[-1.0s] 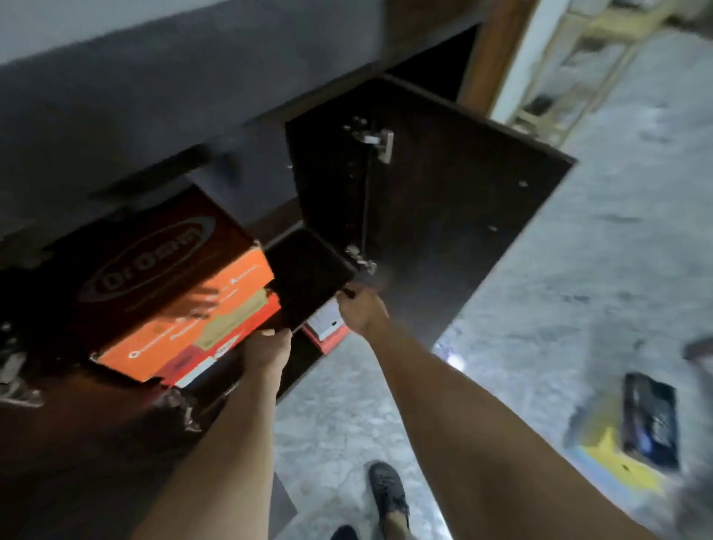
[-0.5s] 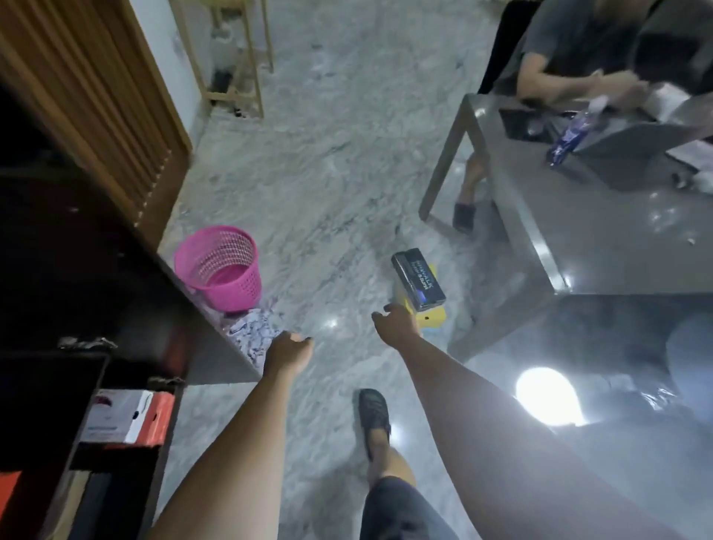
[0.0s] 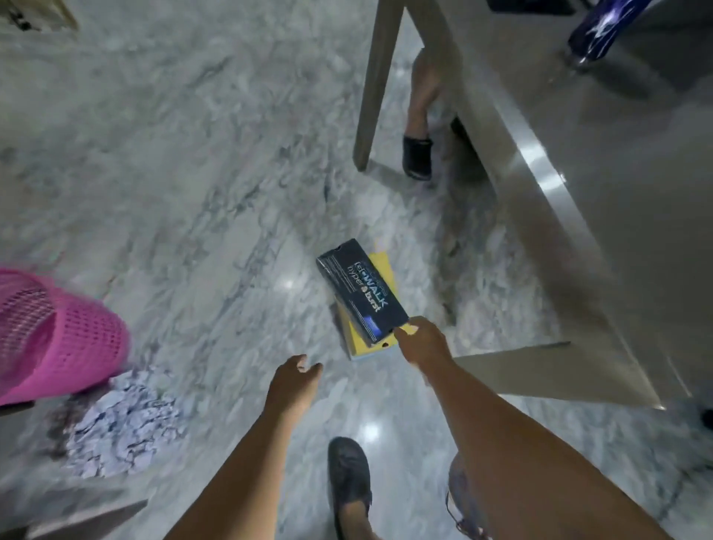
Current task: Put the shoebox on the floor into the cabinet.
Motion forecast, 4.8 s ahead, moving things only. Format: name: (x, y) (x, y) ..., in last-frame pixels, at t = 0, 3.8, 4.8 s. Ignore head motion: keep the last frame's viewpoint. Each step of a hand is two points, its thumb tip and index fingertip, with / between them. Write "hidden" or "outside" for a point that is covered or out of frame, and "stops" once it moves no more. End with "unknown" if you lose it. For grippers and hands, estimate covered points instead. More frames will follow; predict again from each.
yellow shoebox: (373, 317) (373, 317) (242, 522)
left hand: (319, 364)/(307, 357) (340, 350)/(336, 342) unknown
right hand: (394, 329)/(405, 324) (398, 316)/(402, 317) outside/(268, 495)

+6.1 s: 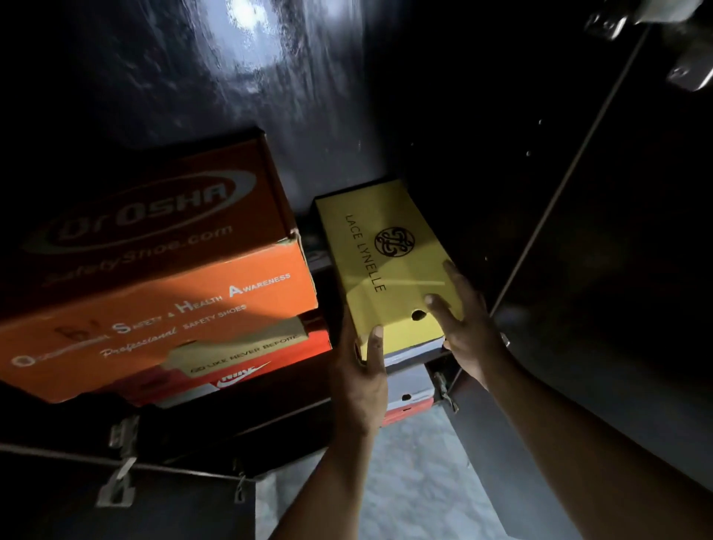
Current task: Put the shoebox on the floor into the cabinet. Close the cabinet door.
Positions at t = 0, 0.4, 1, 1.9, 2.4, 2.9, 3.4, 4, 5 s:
yellow shoebox: (384, 265) hidden hidden hidden (411, 324) stops
light blue shoebox: outside outside outside outside outside (508, 486) (390, 211) (167, 121) (167, 121)

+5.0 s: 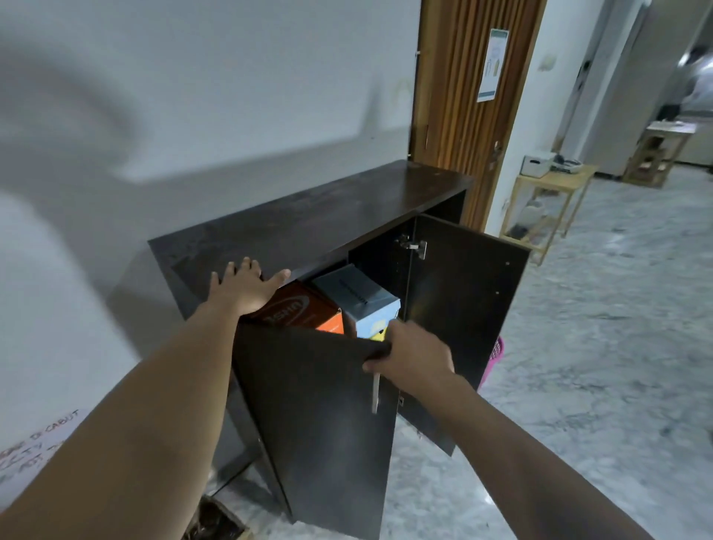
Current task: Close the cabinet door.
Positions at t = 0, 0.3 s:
dark left cabinet door: (323, 423) (315, 396)
right hand: (365, 366)/(390, 343) (361, 307)/(388, 299)

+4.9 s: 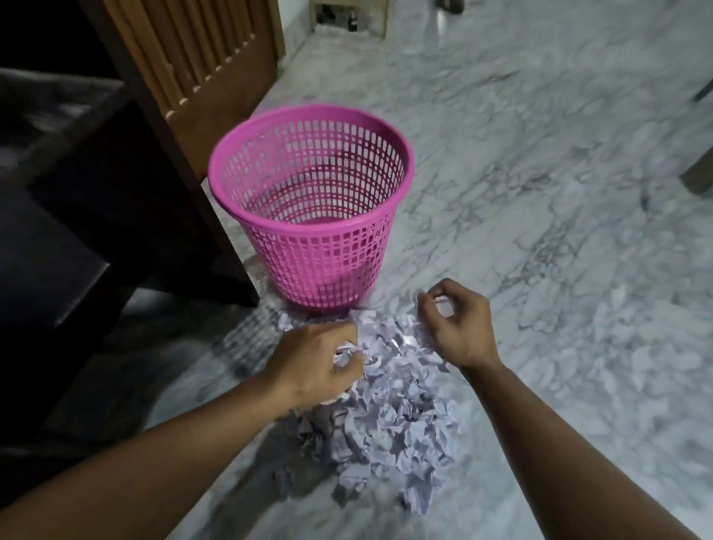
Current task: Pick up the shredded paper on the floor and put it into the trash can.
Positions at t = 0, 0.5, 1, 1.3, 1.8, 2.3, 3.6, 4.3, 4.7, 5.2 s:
bunch of shredded white paper: (379, 373) (299, 108) (367, 408) (367, 408) (382, 403) (316, 131) (354, 350) (386, 318) (327, 154) (392, 466)
left hand: (364, 353)/(349, 351) (279, 75)/(272, 92) (378, 290)/(377, 281) (344, 425)/(325, 356) (362, 410)/(361, 391) (296, 138)/(302, 141) (343, 368)/(348, 330) (349, 334)/(351, 335) (296, 128)/(300, 130) (338, 454)/(322, 362)
right hand: (420, 292)/(430, 311) (317, 71)/(323, 86) (431, 255)/(419, 247) (371, 420)/(394, 367) (404, 378)/(404, 374) (391, 128)/(391, 132) (351, 389)/(357, 344) (393, 310)/(402, 298) (309, 118)/(338, 89) (413, 362)/(421, 345)

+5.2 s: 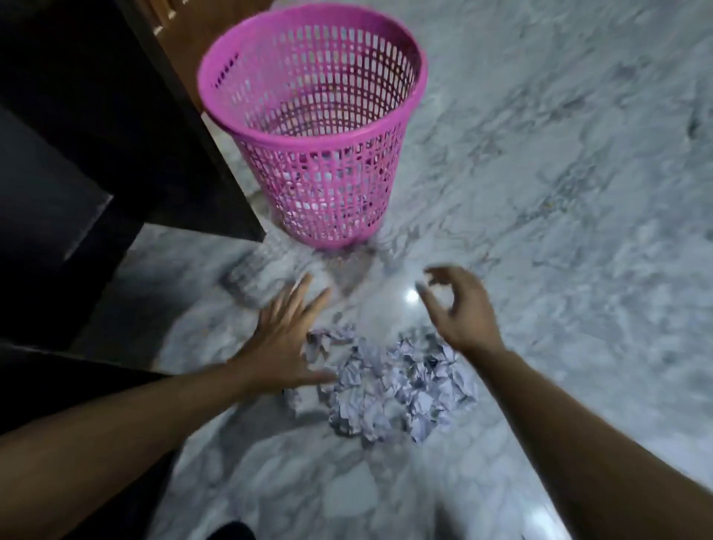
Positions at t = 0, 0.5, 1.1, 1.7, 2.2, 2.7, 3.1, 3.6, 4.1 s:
bunch of shredded white paper: (392, 384) (369, 347) (386, 285) (329, 185) stops
left hand: (340, 372)/(325, 289) (353, 387)/(358, 335) (353, 307)/(355, 293) (301, 95)/(291, 28) (308, 442)/(303, 409) (353, 313)/(349, 307) (338, 290)/(337, 286) (339, 293)/(346, 279) (388, 188)/(374, 205)
right hand: (416, 287)/(426, 272) (369, 393)/(377, 332) (413, 277)/(419, 259) (355, 48)/outside (427, 442)/(425, 418) (381, 323)/(389, 312) (404, 289)/(403, 294) (358, 300)/(369, 296) (464, 166)/(466, 203)

